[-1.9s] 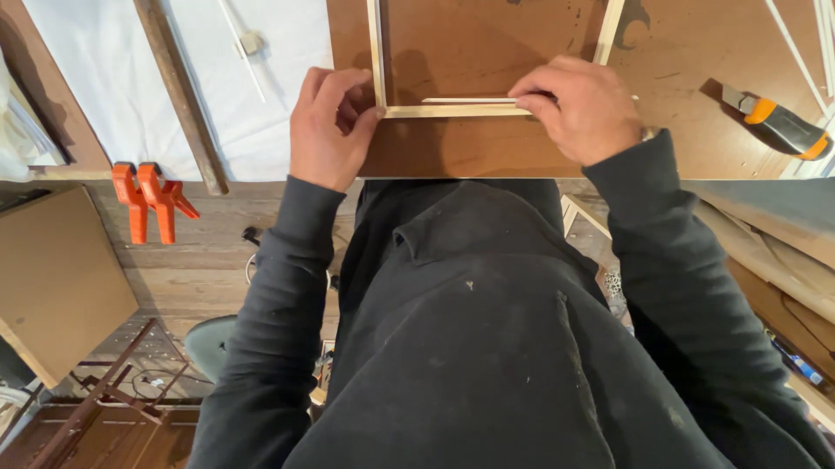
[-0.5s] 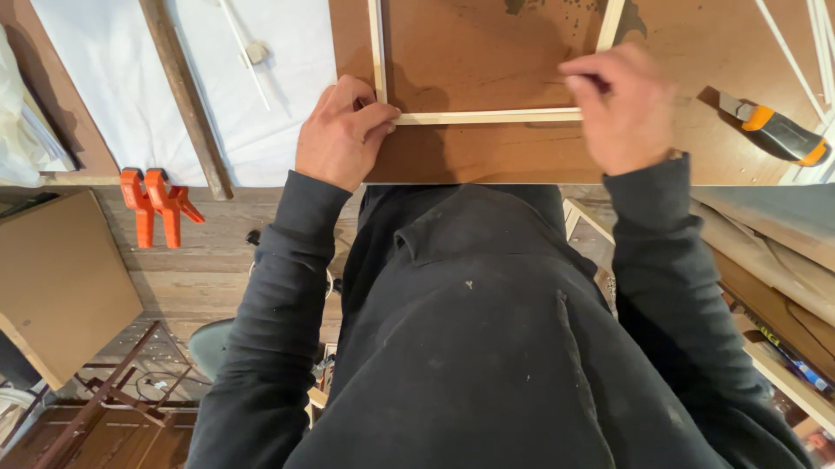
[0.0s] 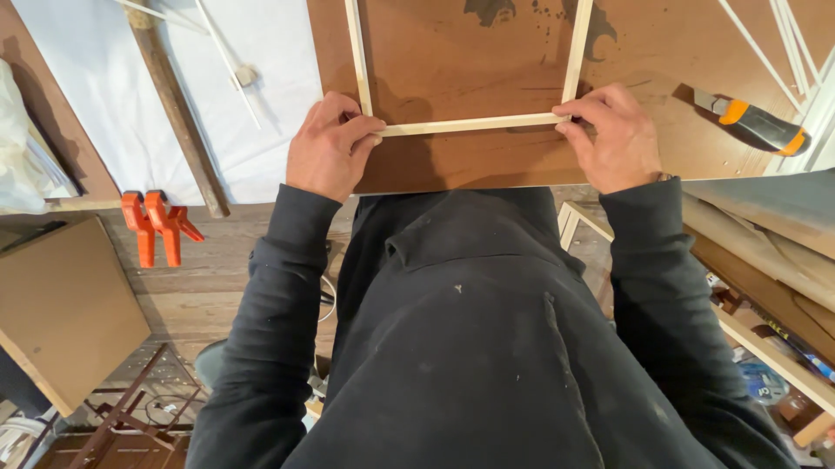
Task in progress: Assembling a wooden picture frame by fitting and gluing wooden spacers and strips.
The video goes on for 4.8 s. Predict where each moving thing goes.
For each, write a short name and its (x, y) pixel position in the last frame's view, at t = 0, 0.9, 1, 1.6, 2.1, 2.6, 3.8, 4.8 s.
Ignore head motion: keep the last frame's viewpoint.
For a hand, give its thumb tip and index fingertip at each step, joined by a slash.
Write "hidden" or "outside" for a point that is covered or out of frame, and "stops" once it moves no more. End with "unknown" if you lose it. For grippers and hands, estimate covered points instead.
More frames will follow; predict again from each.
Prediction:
square light wooden frame: (470, 46) (477, 16) (477, 16) (477, 16) (477, 16) (481, 6) outside outside
short white spacer strip: (470, 122) (480, 129) (480, 129) (480, 129) (480, 129) (472, 126) (500, 103) (490, 54)
bunch of thin white strips: (780, 50) (780, 50) (780, 50) outside outside outside outside outside
orange and black utility knife: (751, 122) (751, 122) (751, 122) (751, 122) (751, 122) (761, 157) (777, 48) (777, 48)
left hand: (375, 138)/(381, 129) (383, 133)/(388, 105) (385, 130)/(387, 94) (439, 164)/(429, 118) (487, 185)/(472, 143) (397, 110)/(372, 92) outside outside
right hand: (564, 125)/(560, 110) (655, 72)/(688, 46) (710, 32)/outside (731, 1)/outside (738, 8)/outside (733, 14)/outside outside outside

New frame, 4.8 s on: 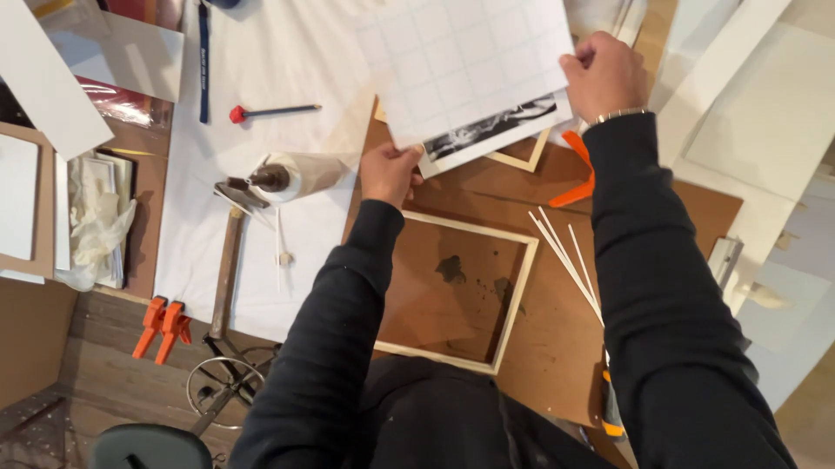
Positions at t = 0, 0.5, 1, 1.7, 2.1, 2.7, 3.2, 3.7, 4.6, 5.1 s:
square light wooden frame: (450, 289) (450, 289) (450, 289) (450, 289) (450, 289) (450, 289) (457, 289) (451, 289) (460, 208) (469, 154)
rectangular light wooden frame: (502, 143) (502, 143) (502, 143) (502, 143) (502, 143) (502, 143) (478, 102) (614, 229) (668, 381) (611, 368)
short white spacer strip: (434, 356) (434, 356) (434, 356) (434, 356) (434, 356) (438, 359) (441, 362) (433, 360) (448, 271) (457, 190)
black-and-white photo print: (489, 124) (462, 63) (462, 56) (499, 42) hidden hidden hidden hidden hidden hidden
white gridded cover sheet: (470, 59) (535, 14) outside hidden hidden hidden hidden hidden hidden hidden
left hand: (420, 146)/(418, 154) (419, 160)/(417, 162) (426, 157)/(425, 156) (411, 143)/(407, 124) (420, 177)/(399, 139) (419, 244)/(412, 217) (378, 308)/(363, 286) (377, 298)/(367, 288) (383, 201)/(374, 187) (404, 111)/(393, 112)

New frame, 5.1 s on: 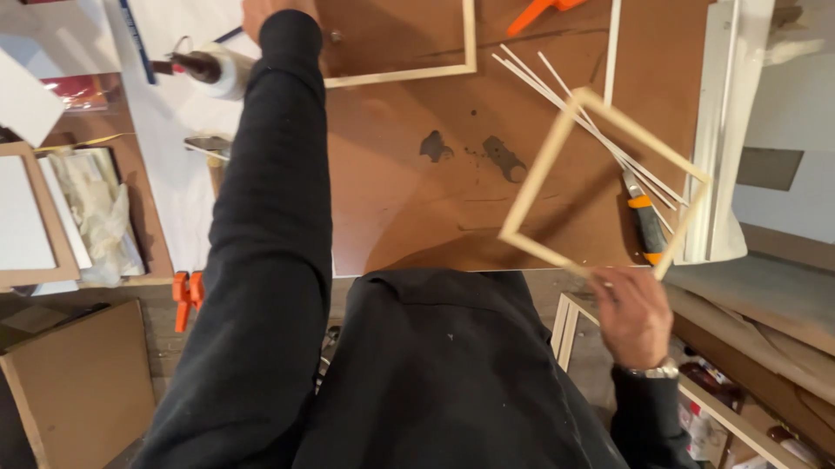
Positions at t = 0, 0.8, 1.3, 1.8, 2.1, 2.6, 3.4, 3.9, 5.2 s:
square light wooden frame: (391, 26) (405, 54) (405, 54) (405, 54) (405, 54) (405, 54) (405, 54) hidden hidden
rectangular light wooden frame: (607, 189) (476, 225) (457, 247) (468, 250) (475, 234) (481, 219) (477, 223) stops
bunch of thin white strips: (594, 128) (594, 128) (594, 128) (594, 128) (594, 128) (623, 119) (615, 124) (615, 139) (627, 205)
long white spacer strip: hidden hidden hidden hidden hidden hidden hidden (607, 128) (638, 137)
left hand: outside (396, 198)/(383, 191) (390, 239)/(380, 218) (382, 236)/(376, 220) (397, 231)/(388, 214) (398, 226)/(390, 215) stops
right hand: (597, 280)/(603, 271) (506, 272)/(495, 264) (545, 237)/(550, 228) (561, 218)/(563, 205) (551, 215)/(555, 200) (661, 164)/(676, 161) (653, 160)/(666, 163) (653, 155)/(663, 159) (658, 155)/(666, 148)

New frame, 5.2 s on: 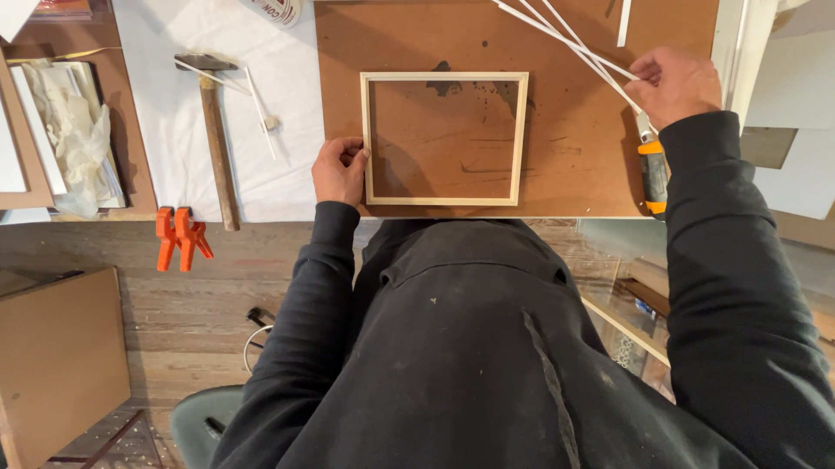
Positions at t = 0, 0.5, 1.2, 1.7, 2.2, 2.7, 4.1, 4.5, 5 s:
rectangular light wooden frame: (444, 138) (443, 139) (437, 126) stops
long white spacer strip: (613, 66) (608, 58) (496, 181) (492, 180) (489, 174) (485, 171) (486, 180) stops
left hand: (364, 150)/(360, 145) (368, 154)/(360, 145) (367, 196)/(364, 163) (373, 191)/(373, 179) (356, 186)/(357, 181) (355, 185)/(354, 178) (364, 202)/(363, 175) (362, 199)/(363, 180) (365, 196)/(365, 191)
right hand: (631, 85)/(639, 78) (646, 73)/(649, 71) (516, 180)/(512, 175) (512, 178)/(508, 174) (528, 172)/(530, 168) (528, 175)/(528, 164) (503, 176)/(505, 173) (497, 175)/(498, 173) (496, 178)/(499, 177)

